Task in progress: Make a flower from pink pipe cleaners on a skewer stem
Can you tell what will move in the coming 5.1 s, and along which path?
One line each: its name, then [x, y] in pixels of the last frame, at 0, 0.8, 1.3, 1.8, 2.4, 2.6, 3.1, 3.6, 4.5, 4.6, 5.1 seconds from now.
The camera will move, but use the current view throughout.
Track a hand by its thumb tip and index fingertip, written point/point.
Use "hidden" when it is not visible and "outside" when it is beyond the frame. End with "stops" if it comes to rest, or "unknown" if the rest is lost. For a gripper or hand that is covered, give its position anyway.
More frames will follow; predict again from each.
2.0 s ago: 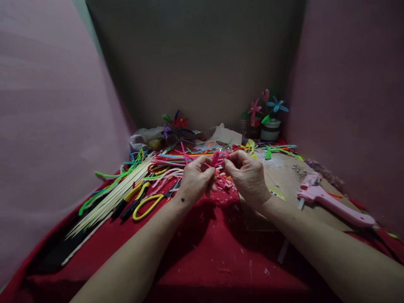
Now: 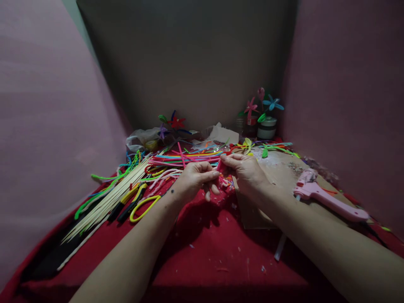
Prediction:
pink pipe cleaner petal: [220, 167] [212, 166] [211, 172] [209, 172] [211, 172] [212, 174] [215, 164] [220, 160] [214, 166] stops
left hand: [222, 174]/[216, 178] [211, 164]/[212, 165] [208, 168]/[209, 174] [210, 167]/[209, 174] [213, 169]/[210, 175] [212, 171]/[212, 176] [213, 167]/[213, 172] [210, 166]/[207, 173] [219, 169]/[217, 174] stops
right hand: [220, 156]/[224, 165] [208, 173]/[209, 177] [205, 178]/[209, 185] [205, 178]/[209, 185] [205, 181]/[209, 185] [205, 182]/[209, 185] [211, 171]/[214, 176] [214, 165]/[220, 171] [216, 164]/[217, 167] [216, 162]/[218, 167] [221, 158]/[222, 165]

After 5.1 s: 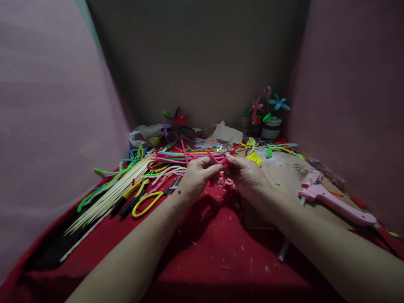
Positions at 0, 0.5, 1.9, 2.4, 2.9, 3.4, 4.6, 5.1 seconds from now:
left hand: [224, 165]/[220, 173] [220, 164]/[214, 168] [222, 170]/[220, 169] [220, 166]/[220, 169] [219, 173]/[219, 177] [223, 170]/[226, 181] [223, 171]/[226, 177] [219, 172]/[220, 175]
right hand: [227, 156]/[227, 163] [218, 166]/[220, 169] [222, 167]/[225, 169] [222, 164]/[226, 168] [221, 169]/[227, 172] [221, 169]/[222, 172] [228, 154]/[228, 157] [228, 164]/[217, 159]

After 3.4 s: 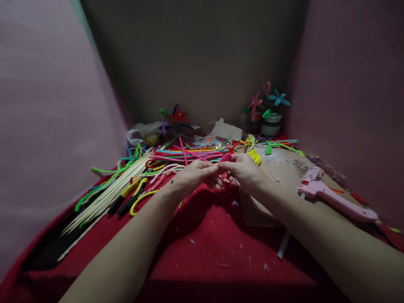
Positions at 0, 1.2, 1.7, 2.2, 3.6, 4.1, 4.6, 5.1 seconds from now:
pink pipe cleaner petal: [225, 158] [225, 161] [218, 165] hidden [259, 171] stops
pink pipe cleaner: [184, 151] [184, 151] [184, 151] [184, 151] [204, 145] [215, 165] [215, 161] [211, 161]
left hand: [221, 167]/[224, 178] [221, 169]/[224, 174] [218, 169]/[218, 173] unknown
right hand: [219, 166]/[221, 169] [226, 151]/[226, 154] [225, 161]/[215, 156] [207, 192]/[200, 193] [215, 163]/[210, 163] [224, 154]/[226, 159] [216, 164]/[216, 170] [214, 171]/[212, 180]

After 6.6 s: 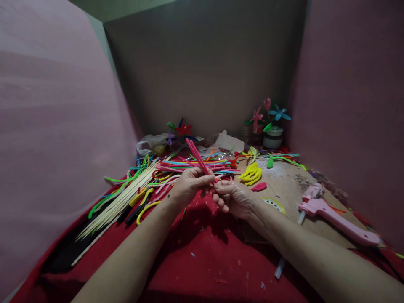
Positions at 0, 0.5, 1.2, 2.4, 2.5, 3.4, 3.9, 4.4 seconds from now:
pink pipe cleaner: [202, 164] [200, 168] [203, 170] [212, 174] [212, 176] [213, 181] [212, 178] [211, 178]
left hand: [215, 177]/[214, 182] [208, 170]/[203, 177] [215, 175]/[210, 182] [217, 183]/[218, 187] [216, 185]/[216, 190] [214, 180]/[214, 179] [213, 187]/[209, 189] [212, 180]/[208, 186]

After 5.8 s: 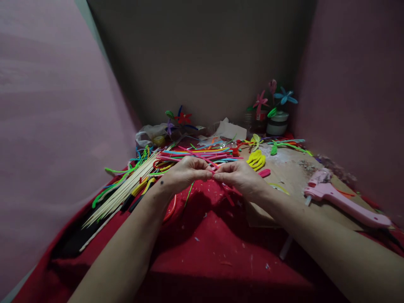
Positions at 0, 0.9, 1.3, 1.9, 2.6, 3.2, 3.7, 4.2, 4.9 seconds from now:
pink pipe cleaner: [213, 169] [214, 171] [215, 174] [215, 175] [218, 170] [224, 173] [224, 173] [222, 172] [220, 171]
left hand: [214, 176]/[213, 178] [212, 179]/[213, 171] [214, 180]/[213, 172] [217, 180]/[216, 171] [224, 181]/[221, 182] [224, 175]/[220, 185] [226, 178]/[218, 187] [229, 178]/[222, 185] [221, 181]/[221, 180]
right hand: [212, 175]/[216, 182] [215, 177]/[216, 182] [216, 179]/[216, 187] [215, 183]/[216, 187] [218, 169]/[217, 171] [222, 166]/[224, 167] [222, 164]/[223, 166] [222, 164]/[224, 167] [221, 166]/[221, 168]

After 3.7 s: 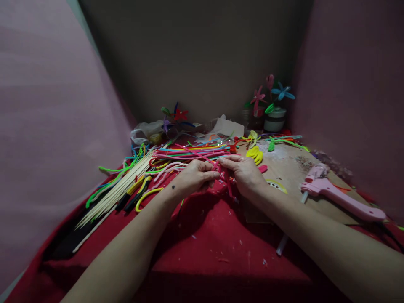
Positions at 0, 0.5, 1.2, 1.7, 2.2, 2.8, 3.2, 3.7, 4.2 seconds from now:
left hand: [223, 175]/[214, 184] [225, 174]/[219, 182] [218, 178]/[217, 177] [219, 175]/[216, 180] [217, 160]/[212, 165] [221, 172]/[217, 178] [220, 166]/[220, 171] [222, 169]/[218, 170] [226, 171]/[220, 171]

